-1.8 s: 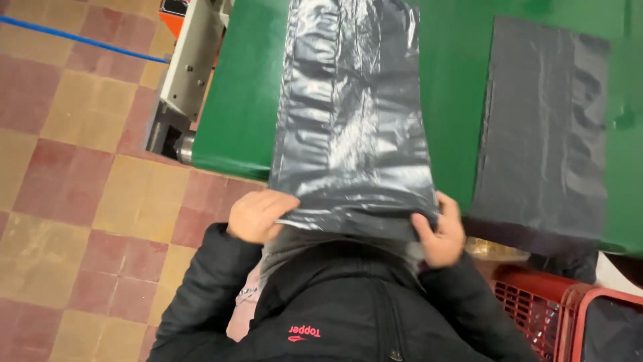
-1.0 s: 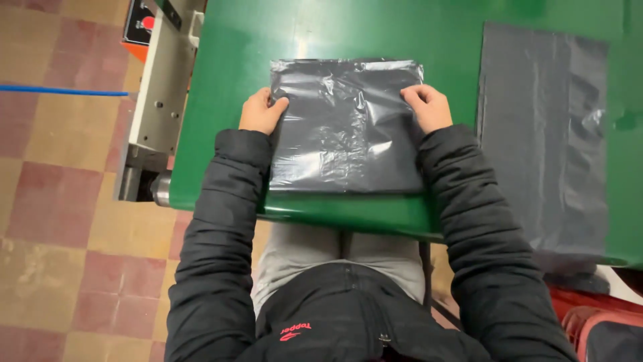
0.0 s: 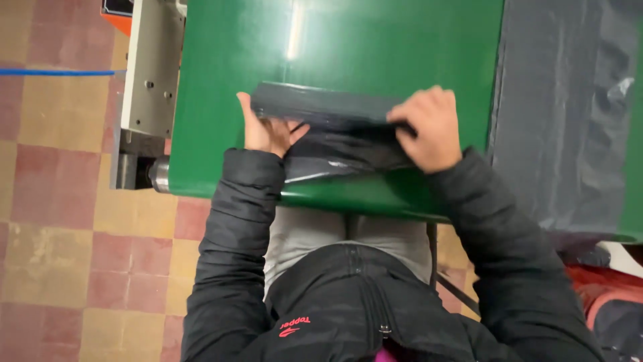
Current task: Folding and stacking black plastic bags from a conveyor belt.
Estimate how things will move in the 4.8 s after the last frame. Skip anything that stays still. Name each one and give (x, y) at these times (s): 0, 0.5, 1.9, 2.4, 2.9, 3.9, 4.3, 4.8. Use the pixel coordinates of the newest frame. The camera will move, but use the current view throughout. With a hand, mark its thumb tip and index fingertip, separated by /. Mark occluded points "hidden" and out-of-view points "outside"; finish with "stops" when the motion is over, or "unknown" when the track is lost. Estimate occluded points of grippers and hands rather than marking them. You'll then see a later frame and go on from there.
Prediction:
black plastic bag: (337, 129) (348, 151) (361, 157) (288, 160) stops
black plastic bag: (565, 116) (565, 116) (565, 116) (565, 116) (518, 148) (455, 133) (453, 143) (442, 133)
left hand: (241, 95)/(297, 96) (291, 134)/(265, 110) (336, 153)/(320, 153) (400, 200)/(406, 175) (486, 234)/(513, 229) (407, 135)/(397, 129) (405, 137)/(398, 133) (433, 138)/(436, 131)
right hand: (400, 124)/(394, 116) (395, 176)/(392, 169) (389, 175)/(374, 167) (506, 232)/(494, 222) (508, 256)/(503, 251) (534, 113)/(538, 116) (515, 102)/(537, 77) (501, 102)/(509, 87)

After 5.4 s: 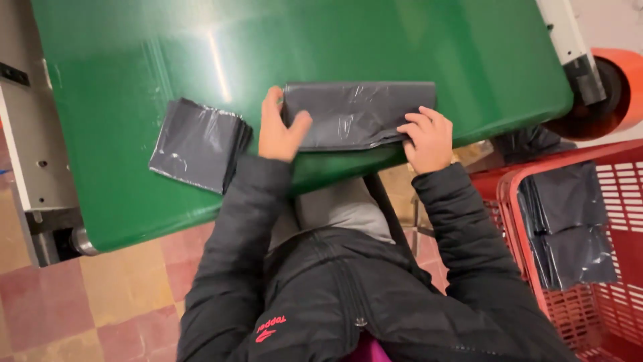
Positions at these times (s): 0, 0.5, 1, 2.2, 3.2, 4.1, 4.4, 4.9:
black plastic bag: (199, 145) (199, 145) (199, 145) (341, 110) (374, 180) (370, 197) stops
black plastic bag: (359, 115) (346, 136) (357, 121) (466, 136) (392, 78) (360, 131) stops
black plastic bag: hidden hidden hidden outside outside (227, 120) (224, 118) (221, 132)
left hand: (304, 115)/(287, 93) (329, 185)/(319, 184) (292, 128)/(276, 114) (306, 109)/(301, 81) (363, 163)/(350, 151) (198, 222)/(199, 214) (184, 218)/(186, 207) (96, 244)/(134, 222)
right hand: (409, 139)/(403, 128) (342, 183)/(335, 158) (377, 141)/(375, 133) (504, 145)/(512, 141) (414, 91)/(417, 84) (310, 228)/(285, 188) (310, 196)/(286, 175) (336, 187)/(322, 173)

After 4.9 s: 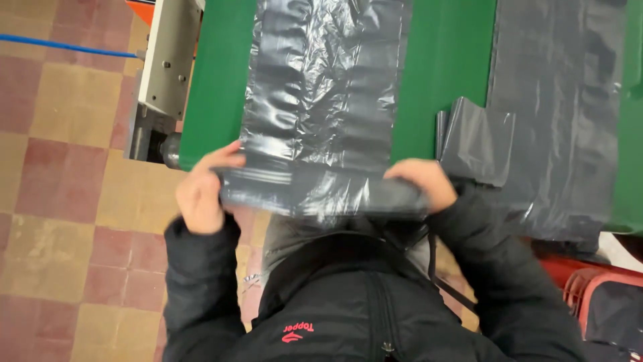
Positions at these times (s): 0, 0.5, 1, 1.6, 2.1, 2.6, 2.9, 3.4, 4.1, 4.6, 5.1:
black plastic bag: (323, 111) (326, 57) (337, 60) (340, 61) (338, 66) (335, 68) (334, 64) (343, 51) (346, 59) (335, 56) (359, 53)
left hand: (210, 170)/(233, 163) (263, 71)/(254, 70) (328, 77)/(312, 44) (190, 6)/outside (184, 10)/outside (181, 12)/outside (185, 10)/outside (356, 78)/(356, 58) (288, 38)/(276, 19) (348, 65)/(330, 25) (320, 104)/(313, 102)
right hand: (396, 189)/(388, 173) (397, 18)/(396, 16) (379, 24)/outside (383, 16)/outside (377, 17)/outside (377, 18)/outside (378, 15)/outside (386, 9)/outside (406, 81)/(404, 65) (343, 54)/(360, 16) (339, 117)/(336, 81)

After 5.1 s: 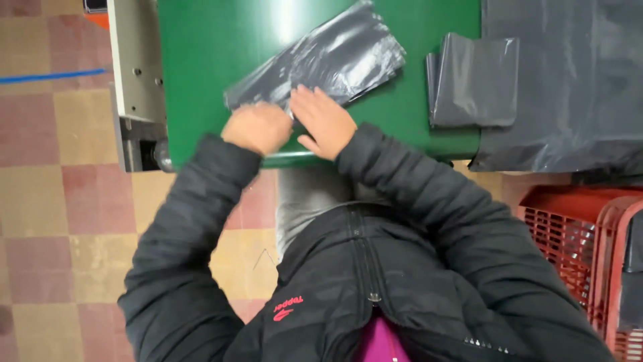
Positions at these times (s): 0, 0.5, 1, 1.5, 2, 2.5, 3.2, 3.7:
black plastic bag: (473, 81) (473, 81) (473, 81) (459, 77) (450, 73) (457, 71) (456, 116) (453, 87)
black plastic bag: (316, 65) (326, 84) (321, 71) (427, 66) (323, 71) (320, 77) stops
left hand: (286, 126)/(280, 124) (278, 84)/(283, 97) (298, 66)/(282, 64) (388, 48)/(375, 39) (353, 74)/(336, 61) (428, 70)/(407, 55) (392, 146)/(411, 130) (415, 86)/(394, 79)
right hand: (307, 138)/(295, 102) (349, 109)/(338, 98) (339, 94)/(349, 80) (461, 44)/(468, 39) (474, 73)/(500, 75) (461, 91)/(483, 89) (458, 157)/(453, 139) (462, 120)/(475, 113)

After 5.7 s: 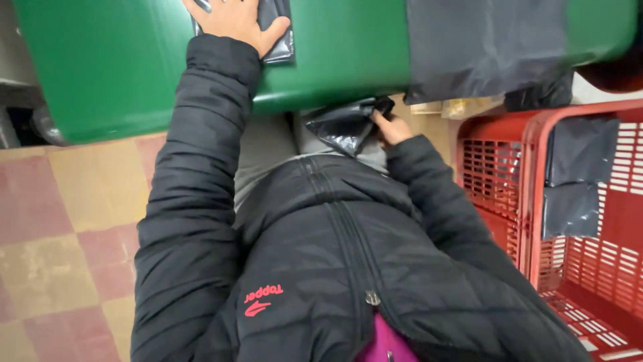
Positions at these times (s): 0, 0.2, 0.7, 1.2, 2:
black plastic bag: (347, 125) (343, 134) (372, 54) (346, 44) (358, 32)
right hand: (375, 115)/(375, 125) (368, 124)/(372, 124) (410, 49)/(407, 24) (386, 52)/(416, 2) (387, 44)/(399, 30)

